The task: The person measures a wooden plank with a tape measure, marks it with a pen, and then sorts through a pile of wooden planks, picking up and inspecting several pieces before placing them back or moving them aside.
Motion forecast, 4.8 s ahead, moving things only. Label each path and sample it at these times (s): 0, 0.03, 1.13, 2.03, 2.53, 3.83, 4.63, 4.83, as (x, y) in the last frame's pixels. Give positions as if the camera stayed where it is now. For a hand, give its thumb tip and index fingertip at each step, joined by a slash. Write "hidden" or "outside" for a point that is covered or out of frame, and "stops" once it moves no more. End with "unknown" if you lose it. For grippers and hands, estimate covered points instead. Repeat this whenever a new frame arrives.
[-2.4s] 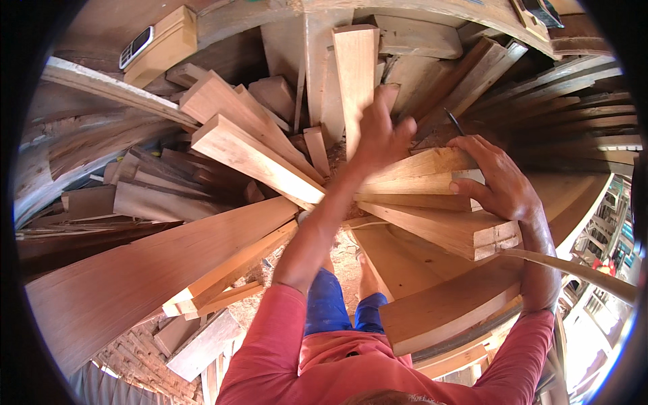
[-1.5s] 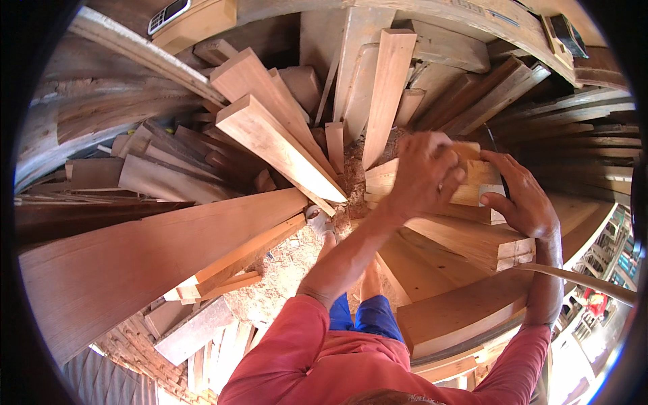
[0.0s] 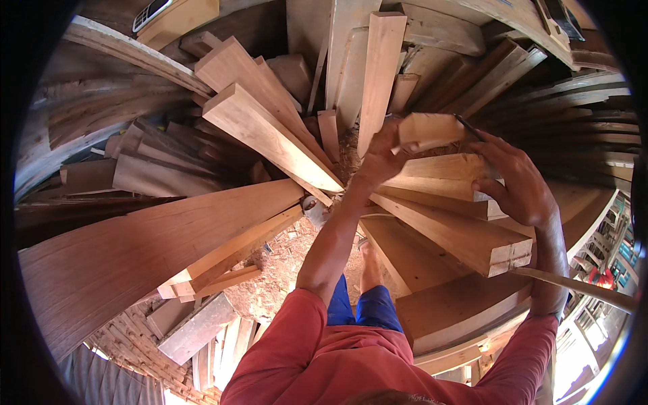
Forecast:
pale wooden plank: (420, 135) (419, 130) (402, 112) (324, 160) (307, 182) (304, 204) (367, 201) (361, 194)
dark pen: (468, 126) (469, 127) (474, 132) (475, 137) (469, 137) (476, 136) stops
left hand: (418, 149)/(405, 123) (416, 145)/(402, 120) (393, 125)/(375, 100) (271, 170)/(302, 141) (249, 183)/(273, 176) (247, 187)/(271, 191) (337, 169)/(368, 175) (321, 157)/(352, 163)
right hand: (478, 187)/(478, 142) (479, 187)/(479, 143) (482, 187)/(485, 150) (485, 191)/(485, 156) (485, 195)/(483, 159) (487, 190)/(487, 156) (488, 193)/(488, 158) (486, 190)/(486, 153)

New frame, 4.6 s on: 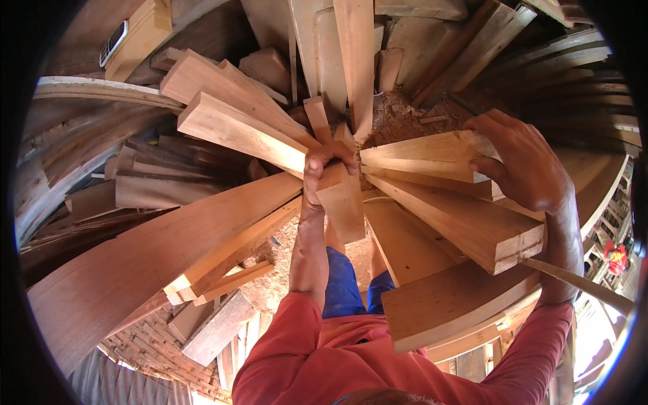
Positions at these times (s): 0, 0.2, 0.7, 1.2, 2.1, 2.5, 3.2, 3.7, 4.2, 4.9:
reddish-brown wooden plank: (356, 61) (356, 61) (356, 61) (356, 61) (356, 61) (368, 59) (380, 94) (353, 175) (306, 157) (266, 232)
pale wooden plank: (342, 192) (336, 185) (313, 99) (314, 68) (321, 56) (326, 71) stops
bunch of light wooden planks: (456, 190) (452, 190) (456, 191) (456, 187) (458, 188) (462, 187) (460, 186) (455, 196) (455, 189) (433, 169)
left hand: (309, 162)/(350, 162) (292, 153)/(330, 153) (301, 101)/(281, 80) (308, 44)/(278, 40) (321, 60)/(296, 44) (372, 22)/outside (377, 86)/(370, 63) (350, 218)/(340, 196) (278, 178)/(265, 162) (220, 269)/(208, 247)
right hand: (482, 168)/(478, 128) (479, 164)/(474, 123) (480, 164)/(477, 127) (480, 166)/(476, 126) (481, 168)/(476, 129) (482, 167)/(476, 128) (479, 165)/(474, 127) (478, 176)/(472, 137) (478, 162)/(472, 126) (458, 139)/(451, 100)

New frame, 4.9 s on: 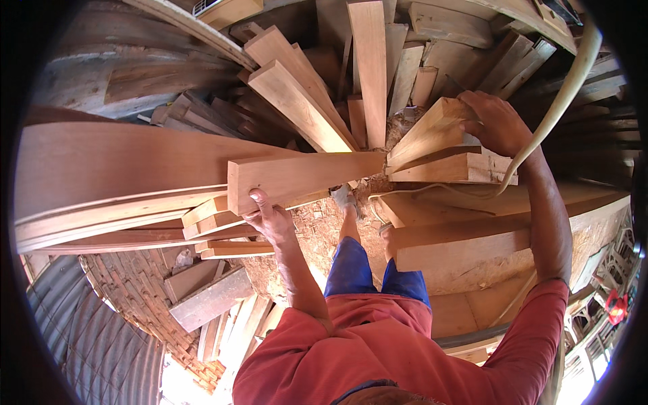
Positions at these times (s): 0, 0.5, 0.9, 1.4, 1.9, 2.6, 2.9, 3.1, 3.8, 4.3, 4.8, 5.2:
reddish-brown wooden plank: (302, 176) (304, 189) (314, 198) (351, 226) (351, 227) (353, 221) stops
left hand: (254, 194)/(246, 181) (273, 204)/(266, 197) (305, 219)/(293, 204) (345, 260)/(339, 244) (343, 257)/(339, 242) (346, 254)/(340, 234) (352, 256)/(343, 234) (353, 254)/(344, 233) (344, 248)/(340, 229) (334, 240)/(339, 228) (327, 236)/(339, 226) (341, 243)/(339, 226)
right hand: (466, 127)/(463, 98) (469, 121)/(466, 89) (470, 118)/(467, 89) (475, 114)/(472, 84) (476, 109)/(471, 82) (464, 121)/(460, 91) (461, 117)/(459, 89) (460, 115)/(458, 86) (459, 112)/(459, 83) stops

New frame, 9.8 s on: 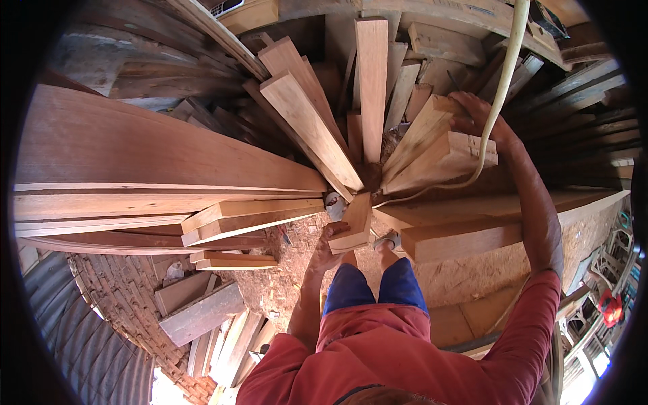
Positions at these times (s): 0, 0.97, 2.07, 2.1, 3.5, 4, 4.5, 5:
reddish-brown wooden plank: (354, 223) (361, 224) (354, 222) (353, 222) (323, 211) (331, 226) (330, 230) (331, 244)
bunch of light wooden planks: (435, 148) (429, 149) (436, 150) (436, 150) (436, 151) (430, 147) (420, 118) (444, 105)
dark pen: hidden hidden hidden hidden hidden hidden (482, 63) (511, 57)
left hand: (351, 246)/(341, 225) (349, 234)/(357, 226) (333, 238)/(346, 218) (331, 238)/(345, 218) (331, 219)/(323, 212) (338, 237)/(331, 226) (337, 241)/(328, 230) (336, 256)/(328, 245)
right hand: (455, 123)/(452, 95) (465, 121)/(459, 91) (462, 118)/(457, 93) (462, 119)/(456, 94) (456, 127)/(451, 94) (451, 120)/(440, 91) (464, 95)/(468, 71) (491, 86)/(493, 62)

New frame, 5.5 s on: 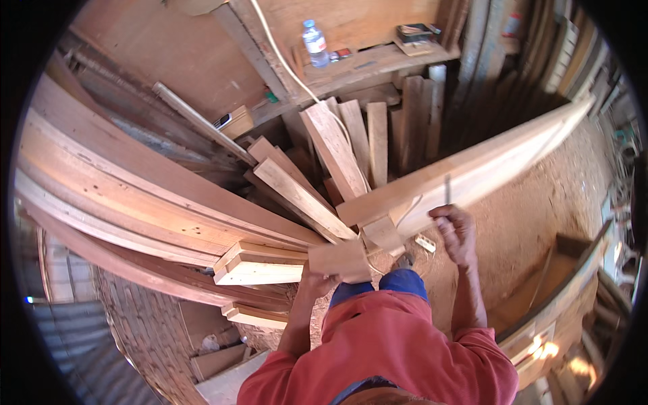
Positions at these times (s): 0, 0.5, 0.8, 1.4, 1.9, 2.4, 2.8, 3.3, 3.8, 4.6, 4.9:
reddish-brown wooden plank: (342, 260) (408, 207) (455, 225) (474, 276) (483, 278) (476, 300) (497, 327) (503, 348) (498, 374) (466, 373) (460, 366)
dark pen: (448, 192) (463, 240) (469, 265) (476, 306) (478, 318) (480, 327) (490, 361) (489, 374) (496, 385) (475, 385) (470, 379)
left hand: (343, 273)/(336, 254) (404, 212)/(410, 190) (435, 250)/(446, 232) (469, 262)/(484, 267) (478, 243)/(497, 256) (483, 286)/(484, 278) (491, 332)/(493, 327) (493, 352)/(492, 351) (506, 371)/(506, 365) (532, 337)/(536, 325) (529, 328)/(531, 322)
right hand: (432, 221)/(430, 212) (399, 269)/(405, 253) (455, 270)/(445, 261) (474, 320)/(460, 306) (460, 341)/(458, 325) (466, 335)/(467, 326) (473, 360)/(483, 356) (471, 364)/(488, 369) (484, 381)/(490, 382) (467, 381)/(470, 381) (464, 374)/(466, 374)

